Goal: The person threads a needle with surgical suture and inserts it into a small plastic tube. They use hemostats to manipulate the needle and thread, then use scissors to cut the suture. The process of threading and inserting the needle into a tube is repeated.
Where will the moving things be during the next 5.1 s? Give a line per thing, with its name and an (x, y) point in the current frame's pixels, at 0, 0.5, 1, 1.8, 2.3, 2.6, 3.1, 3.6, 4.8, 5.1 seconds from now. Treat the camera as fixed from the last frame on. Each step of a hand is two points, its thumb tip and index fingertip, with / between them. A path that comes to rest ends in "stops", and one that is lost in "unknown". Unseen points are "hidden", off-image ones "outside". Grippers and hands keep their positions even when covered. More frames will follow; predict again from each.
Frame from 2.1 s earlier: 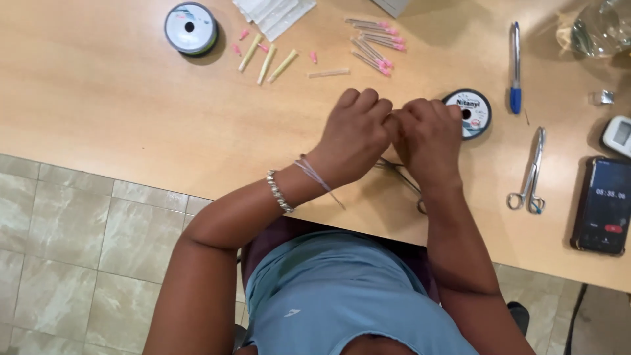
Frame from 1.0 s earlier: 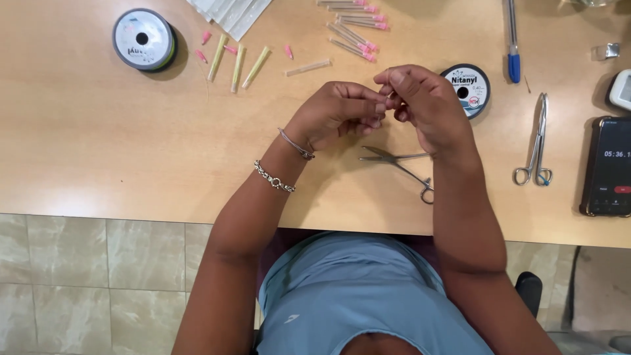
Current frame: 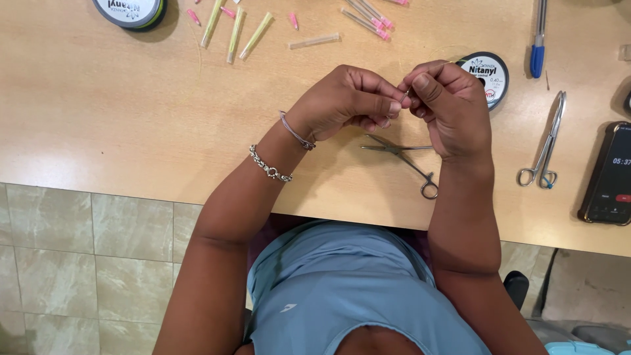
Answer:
curved steel hemostat: (402, 153) (402, 153) (402, 153) (402, 153) (402, 153) (402, 153) (402, 153) (405, 153) (420, 134) (420, 137)
thin metal needle: (398, 106) (398, 106) (396, 108) (395, 109) (397, 107) (397, 105) (397, 105) (395, 98) (411, 102) hidden
thin yellow suture thread: (409, 91) (411, 90) (412, 91) (411, 92) (410, 91) (413, 90) (413, 92) (414, 78) hidden hidden
right hand: (415, 76)/(409, 82) (416, 80)/(414, 79) (413, 79)/(411, 88) (413, 87)/(413, 90) (411, 87)/(409, 91) (417, 84)/(414, 82) (417, 83)/(414, 80) (425, 190)/(431, 146) (433, 211)/(376, 167) (424, 193)/(374, 172)

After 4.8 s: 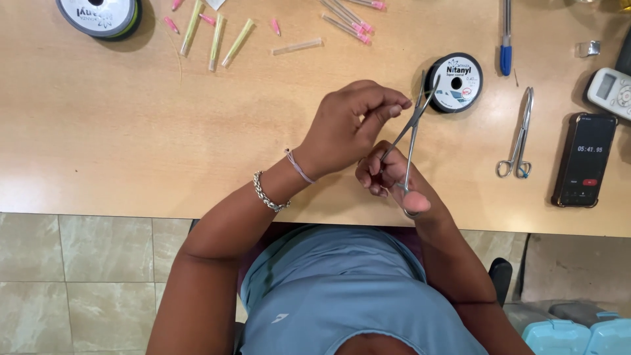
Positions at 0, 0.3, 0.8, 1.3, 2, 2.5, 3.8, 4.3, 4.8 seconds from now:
curved steel hemostat: (410, 135) (410, 137) (412, 138) (413, 138) (411, 139) (495, 117) (489, 57) stops
thin metal needle: (406, 105) hidden hidden hidden hidden (383, 87) (389, 109) stops
thin yellow suture thread: hidden hidden hidden hidden hidden (412, 84) (401, 93) stops
left hand: (398, 104)/(409, 99) (398, 112)/(408, 111) (400, 116)/(408, 115) (401, 118)/(408, 116) (401, 115)/(407, 111) (385, 89)/(388, 88) (390, 111)/(394, 110) stops
right hand: (432, 210)/(371, 170) (425, 193)/(371, 175) (436, 205)/(378, 183) (432, 211)/(382, 185) (425, 214)/(377, 181) (422, 143)/(422, 156) (405, 89)/(435, 81) (408, 87)/(438, 80) (403, 94)/(435, 86)

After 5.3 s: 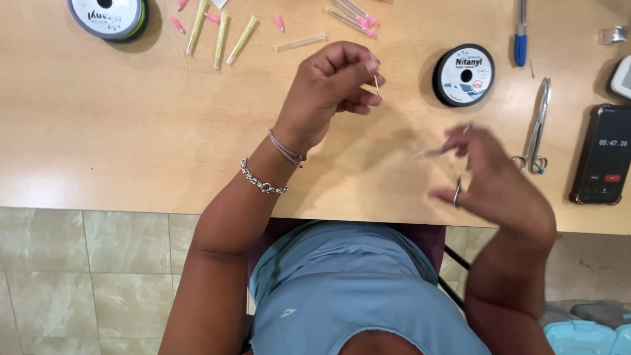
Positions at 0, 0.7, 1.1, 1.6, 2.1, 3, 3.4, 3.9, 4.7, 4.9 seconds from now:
curved steel hemostat: (429, 160) (399, 167) stops
steel surgical scissors: (538, 128) (548, 129) (541, 138) (457, 159) (403, 141) (540, 138) (529, 133) (520, 134) stops
thin metal needle: (376, 81) (373, 67) (390, 82) (392, 81) (400, 86) (405, 104) (405, 107) (406, 106) (403, 108) (404, 111)
thin yellow suture thread: hidden hidden (409, 19) (395, 33) (382, 46) (408, 56) (420, 61) (419, 67) (412, 64) (413, 62)
left hand: (376, 67)/(371, 67) (376, 58)/(374, 56) (390, 74)/(386, 72) (389, 75)/(385, 74) (388, 76)/(386, 76) (405, 95)/(406, 90) (407, 99)/(413, 92) (408, 100)/(409, 97) (406, 103)/(407, 97) (407, 103)/(405, 104)
right hand: (433, 196)/(451, 149) (512, 159)/(532, 147) (520, 170)/(535, 162) (403, 184)/(421, 171) (357, 176)/(386, 165) (502, 174)/(562, 154) (507, 169)/(543, 152) (510, 154)/(539, 141) (415, 76)/(410, 79) (416, 75)/(410, 81)

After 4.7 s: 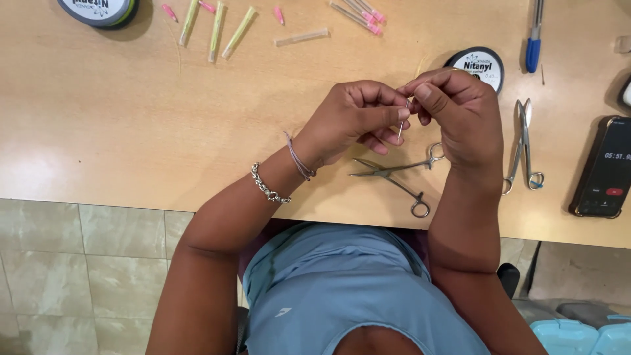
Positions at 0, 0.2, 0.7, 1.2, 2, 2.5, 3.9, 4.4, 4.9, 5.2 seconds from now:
curved steel hemostat: (395, 174) (395, 174) (395, 174) (395, 174) (398, 177) (408, 182) (413, 111) (413, 111) stops
thin metal needle: (403, 119) (404, 123) (405, 125) (405, 125) (398, 105) (394, 96) (394, 90) (395, 91) (389, 93) (389, 90)
thin yellow suture thread: (416, 73) (417, 72) (415, 72) (417, 69) (415, 59) (411, 51) hidden (362, 51) stops
left hand: (407, 115)/(408, 108) (408, 116)/(406, 115) (408, 117)/(407, 116) (409, 119)/(408, 117) (398, 99)/(401, 95) (395, 93)/(398, 81) (389, 99)/(397, 84) (389, 100)/(401, 84) (387, 101)/(399, 84) (386, 100)/(400, 89)
right hand: (418, 86)/(413, 88) (419, 85)/(412, 90) (423, 81)/(416, 87) (423, 79)/(417, 84) (418, 204)/(419, 157) (442, 207)/(439, 184) (469, 165)/(389, 164) (466, 167)/(389, 165) (456, 164)/(399, 168) (428, 158)/(409, 169)

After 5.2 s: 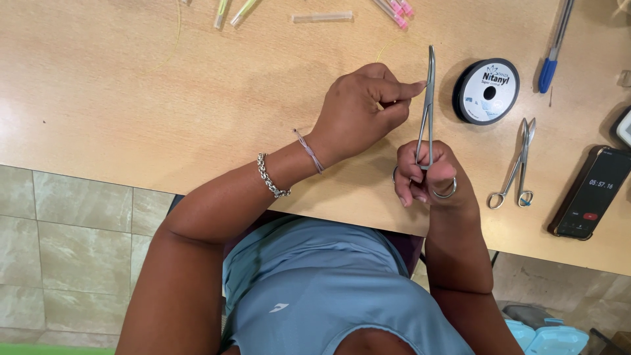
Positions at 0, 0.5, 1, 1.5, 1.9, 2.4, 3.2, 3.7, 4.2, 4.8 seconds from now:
curved steel hemostat: (427, 113) (435, 121) (436, 124) (427, 121) (427, 120) (438, 119) (428, 119) (429, 117) (432, 117) (441, 119)
thin yellow suture thread: (392, 43) (412, 57) (432, 70) (453, 84) (452, 79) (454, 67) (389, 40) (388, 38) (387, 37) (393, 34)
left hand: (406, 102)/(423, 93) (411, 88)/(420, 75) (419, 96)/(426, 88) (414, 104)/(423, 93) (412, 102)/(422, 93) (422, 100)/(424, 98) (414, 103)/(423, 92) (412, 100)/(426, 87) stops
right hand: (447, 171)/(418, 177) (475, 183)/(395, 170) (480, 189)/(393, 177) (474, 182)/(398, 177) (457, 177)/(408, 179) (482, 175)/(402, 175) (460, 175)/(400, 175) (457, 170)/(406, 176) (458, 170)/(413, 178) (470, 172)/(410, 174)

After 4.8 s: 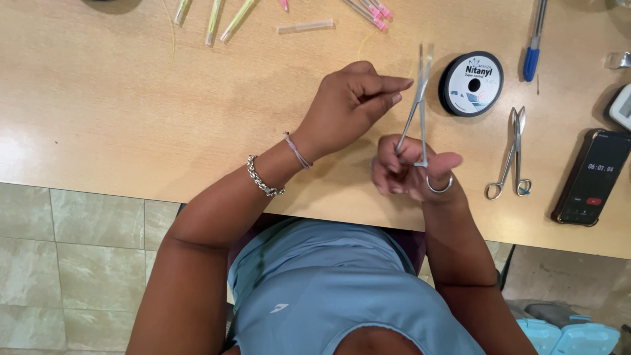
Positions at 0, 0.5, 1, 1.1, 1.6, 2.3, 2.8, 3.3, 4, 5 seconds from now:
curved steel hemostat: (417, 111) (417, 148) (417, 152) (418, 151) (417, 150) (416, 150) (415, 153) (417, 154) (418, 155) (401, 180)
thin metal needle: (402, 86) (407, 108) (408, 119) (408, 119) (406, 120) (405, 121) (407, 122) (407, 123) (407, 124) (396, 74)
thin yellow suture thread: (370, 37) (401, 70) (433, 103) (432, 105) (430, 104) (428, 103) (431, 108) hidden hidden (416, 57)
left hand: (396, 95)/(407, 81) (404, 112)/(411, 104) (405, 122)/(412, 117) (406, 124)/(413, 119) (402, 126)/(410, 120) (403, 126)/(409, 122) (404, 128)/(408, 124) (401, 128)/(411, 121) (402, 129)/(411, 122) (390, 88)/(408, 62)
right hand: (453, 161)/(399, 170) (408, 215)/(413, 196) (404, 213)/(415, 199) (408, 213)/(417, 199) (398, 204)/(414, 205) (393, 204)/(414, 205) (392, 206)/(414, 204) (394, 206)/(414, 205) (396, 209)/(414, 209) (420, 218)/(426, 169)

